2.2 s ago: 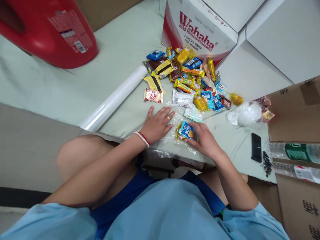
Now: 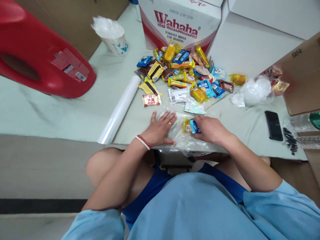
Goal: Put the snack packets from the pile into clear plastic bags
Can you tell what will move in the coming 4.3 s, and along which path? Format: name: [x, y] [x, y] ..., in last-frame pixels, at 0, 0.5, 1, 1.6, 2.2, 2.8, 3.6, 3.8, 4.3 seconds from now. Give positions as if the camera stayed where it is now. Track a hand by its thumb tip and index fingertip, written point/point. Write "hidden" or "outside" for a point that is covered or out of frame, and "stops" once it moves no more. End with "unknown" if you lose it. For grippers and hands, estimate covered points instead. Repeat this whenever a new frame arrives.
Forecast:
blue snack packet: [194, 127] [187, 126] [182, 128] [188, 127] [183, 124] [183, 123] [188, 122] [182, 121] [185, 122]
yellow snack packet: [187, 126] [179, 127] [177, 129] [189, 133] [189, 132] [187, 131] [190, 130] [190, 132] hidden
clear plastic wrap sheet: [186, 139] [183, 140] [186, 142] [185, 139] [181, 131] [177, 123] [192, 128] [190, 129] [175, 123]
left hand: [175, 142]/[178, 117] [174, 143]/[177, 117] [170, 139]/[171, 114] [169, 129]/[180, 124] [170, 138]/[178, 129] unknown
right hand: [195, 133]/[194, 124] [183, 135]/[184, 121] [181, 139]/[179, 119] [197, 147]/[193, 146] [191, 122]/[193, 126] [189, 122]/[191, 125] [191, 107]/[191, 107] [191, 122]/[187, 122] [188, 135]/[176, 132]

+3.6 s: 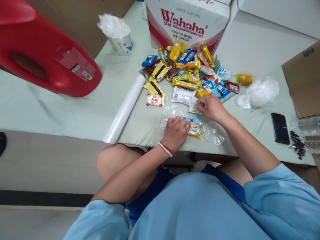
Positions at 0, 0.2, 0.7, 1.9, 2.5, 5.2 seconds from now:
blue snack packet: [191, 124] [186, 123] [189, 124] [189, 123] [184, 122] hidden
clear plastic wrap sheet: [196, 129] [194, 131] [179, 124] [192, 125] [189, 128] hidden
white paper cup with blue pattern: [121, 37] [121, 37] [121, 37] [121, 37] [121, 37] [168, 50]
left hand: [188, 126]/[188, 127] [187, 126]/[187, 130] [158, 99]/[164, 103] unknown
right hand: [196, 108]/[195, 109] [195, 124]/[191, 123] [192, 137]/[180, 134] [202, 125]/[199, 125] [192, 119]/[189, 124] [245, 139]/[246, 137]

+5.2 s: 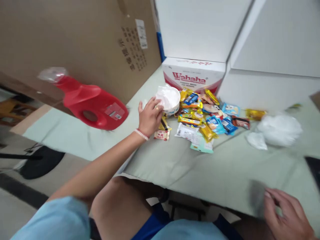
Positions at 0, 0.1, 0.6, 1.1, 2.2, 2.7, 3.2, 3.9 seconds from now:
white paper cup with blue pattern: [170, 101] [190, 120] [267, 182] [309, 113] outside outside outside outside
left hand: [162, 111]/[164, 111] [179, 134]/[182, 134] [230, 198]/[242, 192] [181, 180]/[186, 176] [184, 176]/[189, 173] [304, 153]/[319, 127] [280, 137]/[279, 130] outside
right hand: [261, 192]/[262, 190] [252, 185]/[251, 180] [301, 187]/[270, 165] [288, 117]/outside outside outside outside outside

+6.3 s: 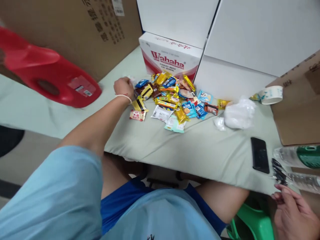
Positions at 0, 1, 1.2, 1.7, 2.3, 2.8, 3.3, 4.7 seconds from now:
clear plastic wrap sheet: [131, 81] [162, 135] [159, 139] [167, 143] [164, 141] [165, 143] [172, 140] [166, 143]
left hand: [141, 79]/[139, 82] [164, 145]/[164, 141] [161, 143]/[161, 143] [156, 132]/[154, 135] [151, 132]/[154, 136] [161, 142]/[162, 142] [166, 143]/[165, 148] [149, 131]/[146, 135]
right hand: [283, 189]/[286, 189] [167, 149]/[167, 148] [167, 145]/[168, 138] [183, 143]/[186, 142] [171, 142]/[176, 144] [173, 142]/[179, 141] [166, 145]/[173, 144] [199, 150]/[199, 147]

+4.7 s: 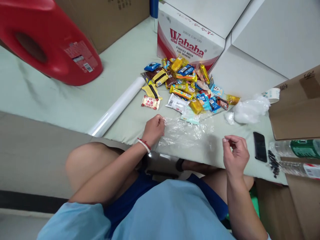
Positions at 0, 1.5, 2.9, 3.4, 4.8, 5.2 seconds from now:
clear plastic wrap sheet: [186, 133] [190, 139] [185, 145] [187, 141] [187, 138] [185, 140]
mint green snack packet: [190, 117] [190, 117] [186, 131] [184, 126] stops
yellow snack packet: [197, 107] [197, 107] [197, 107] [197, 107] [215, 177] [192, 124]
left hand: [165, 120]/[163, 125] [165, 126]/[174, 122] [175, 124]/[179, 115] [173, 120]/[177, 113] [161, 134]/[167, 115] [167, 126]/[171, 122]
right hand: [222, 140]/[221, 138] [165, 147]/[160, 140] [189, 117]/[186, 114] [199, 96]/[201, 90] [224, 180]/[212, 172] [194, 128]/[189, 121]

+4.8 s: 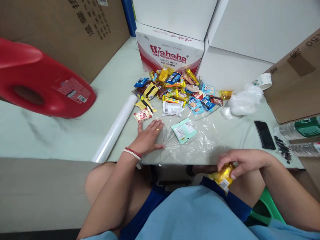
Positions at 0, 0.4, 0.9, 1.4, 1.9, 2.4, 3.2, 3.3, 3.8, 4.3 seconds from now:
clear plastic wrap sheet: [189, 142] [187, 145] [181, 146] [185, 141] [188, 136] [178, 130] [182, 128] [182, 128] [178, 132] [175, 135]
mint green snack packet: [183, 131] [183, 131] [181, 130] [185, 127] [185, 127] [185, 126] [191, 125] [190, 124] [186, 126] [184, 127]
yellow snack packet: [223, 177] [189, 128] [185, 135] [188, 135] [188, 135] [187, 131] [192, 130] [191, 130] [187, 132] [183, 134]
left hand: [163, 144]/[165, 124] [166, 135]/[169, 130] [163, 137]/[168, 132] [175, 165]/[183, 162] [171, 146]/[170, 148] [162, 130]/[161, 136] [187, 135]/[190, 130] [186, 135]/[189, 130] [185, 135]/[185, 136] [154, 112]/[156, 113]
right hand: [233, 179]/[219, 173] [192, 133]/[186, 126] [188, 141]/[177, 130] [201, 147]/[193, 129] [213, 148]/[210, 149] [198, 123]/[197, 125] [192, 110]/[190, 103] [187, 111]/[183, 100] [191, 131]/[184, 132] [189, 137]/[181, 137]

